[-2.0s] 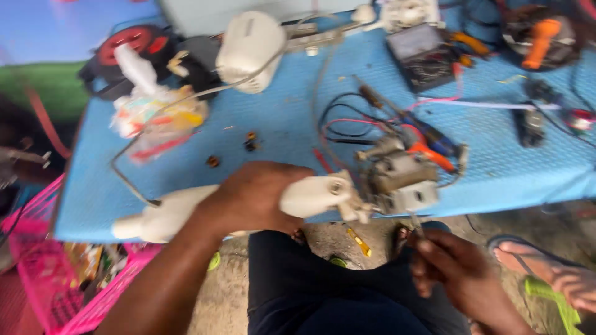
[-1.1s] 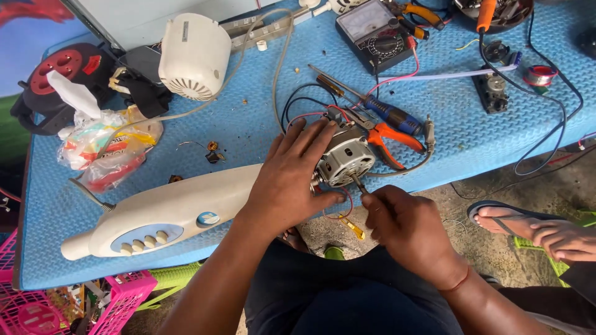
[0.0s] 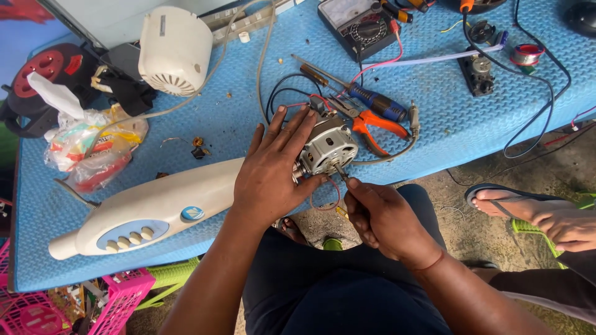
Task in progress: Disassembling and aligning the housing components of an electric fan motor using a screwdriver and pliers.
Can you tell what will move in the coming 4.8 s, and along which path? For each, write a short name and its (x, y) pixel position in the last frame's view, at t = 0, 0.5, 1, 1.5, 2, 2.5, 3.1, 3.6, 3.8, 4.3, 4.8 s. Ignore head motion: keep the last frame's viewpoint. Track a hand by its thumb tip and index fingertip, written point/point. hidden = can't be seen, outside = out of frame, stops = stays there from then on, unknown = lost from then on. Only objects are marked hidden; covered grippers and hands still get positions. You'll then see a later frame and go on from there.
white fan column with attached metal motor: (222, 186) (222, 182) (223, 180) (218, 182) (214, 181) (213, 184) (208, 187) (209, 188) (208, 190) (215, 188) (214, 177)
left hand: (324, 176)/(312, 113) (326, 178)/(312, 113) (328, 175)/(314, 111) (326, 175)/(312, 112) (324, 176)/(312, 109) (323, 175)/(314, 109) (322, 180)/(307, 112) (249, 214)/(253, 206) (225, 219)/(237, 209) (212, 217)/(226, 200) (207, 206)/(220, 189)
right hand: (355, 182)/(348, 209) (348, 193)/(358, 206) (353, 186)/(354, 208) (350, 186)/(353, 207) (345, 184)/(355, 207) (348, 179)/(351, 206) (359, 175)/(366, 204) (366, 152)/(365, 105) (350, 159)/(323, 96) (340, 174)/(293, 123) (341, 174)/(302, 126)

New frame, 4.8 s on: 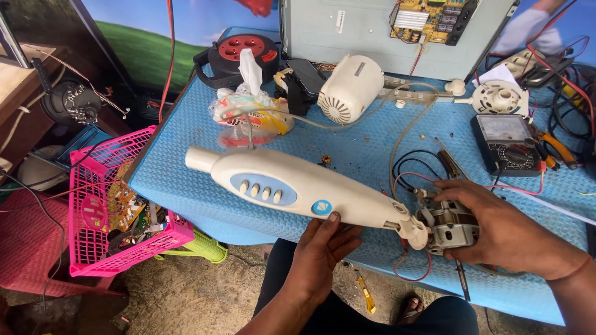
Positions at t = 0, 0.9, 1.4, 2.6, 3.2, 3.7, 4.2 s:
white fan column with attached metal motor: (346, 198) (483, 180) (459, 173) (441, 155) (431, 162) (441, 162) (422, 161)
left hand: (334, 218)/(340, 209) (470, 216)/(457, 185) (453, 200)/(450, 191) (446, 287)/(445, 213) (444, 291)/(444, 217) (442, 296)/(432, 210) (380, 263)/(379, 250)
right hand: (444, 259)/(432, 201) (506, 317)/(553, 267) (483, 294)/(521, 266) (442, 266)/(472, 217) (502, 288)/(508, 253) (462, 291)/(503, 243) (461, 292)/(503, 242)

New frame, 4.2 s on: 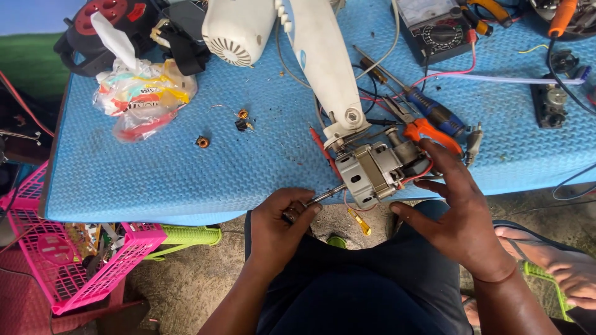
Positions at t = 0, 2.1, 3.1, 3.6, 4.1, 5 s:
right hand: (398, 209)/(426, 144) outside outside outside (415, 270)/(404, 259) (403, 274)/(402, 259)

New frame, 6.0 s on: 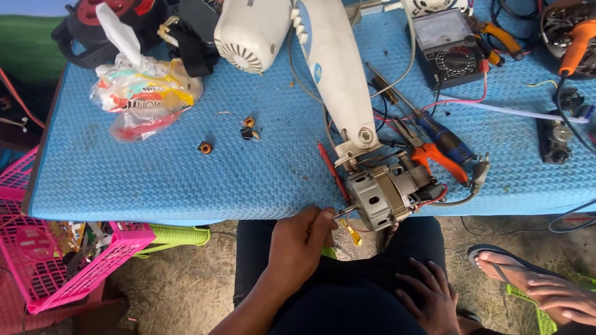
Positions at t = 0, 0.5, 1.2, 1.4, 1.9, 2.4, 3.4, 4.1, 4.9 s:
left hand: (332, 217)/(335, 224) (334, 222)/(333, 221) (341, 229)/(333, 210) (337, 227)/(332, 213) (332, 224)/(329, 219) stops

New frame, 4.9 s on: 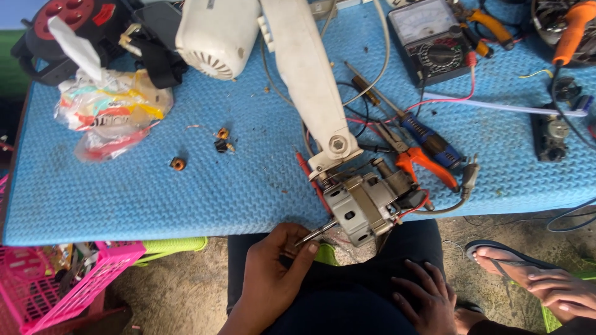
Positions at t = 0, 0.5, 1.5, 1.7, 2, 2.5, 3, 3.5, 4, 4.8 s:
white fan column with attached metal motor: (319, 103) (321, 106) (303, 119) (303, 115) (310, 112) (303, 115) (307, 115) stops
left hand: (314, 245)/(308, 240) (307, 248)/(305, 238) (298, 253)/(299, 242) (297, 250)/(302, 243) (299, 251)/(302, 244) (304, 252)/(301, 247) (305, 240)/(296, 251) (309, 240)/(301, 256) (310, 239)/(296, 258) (308, 239)/(302, 254)
right hand: (396, 295)/(393, 279) (396, 295)/(393, 280) (347, 249)/(337, 204) (351, 246)/(336, 206) (359, 244)/(334, 205) (349, 248)/(337, 208) (354, 247)/(339, 208) (350, 246)/(339, 205) (355, 246)/(339, 205) (361, 247)/(337, 206)

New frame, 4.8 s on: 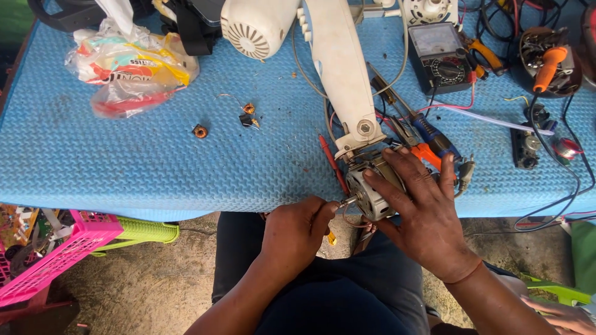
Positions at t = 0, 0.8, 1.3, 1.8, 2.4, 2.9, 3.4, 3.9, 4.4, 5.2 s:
left hand: (333, 207)/(322, 224) (338, 212)/(333, 209) (336, 212)/(332, 210) (336, 216)/(332, 206) (338, 215)/(328, 213) (336, 214)/(327, 217) (335, 210)/(320, 227) (333, 211)/(330, 211) (336, 215)/(334, 201) (338, 213)/(333, 206)

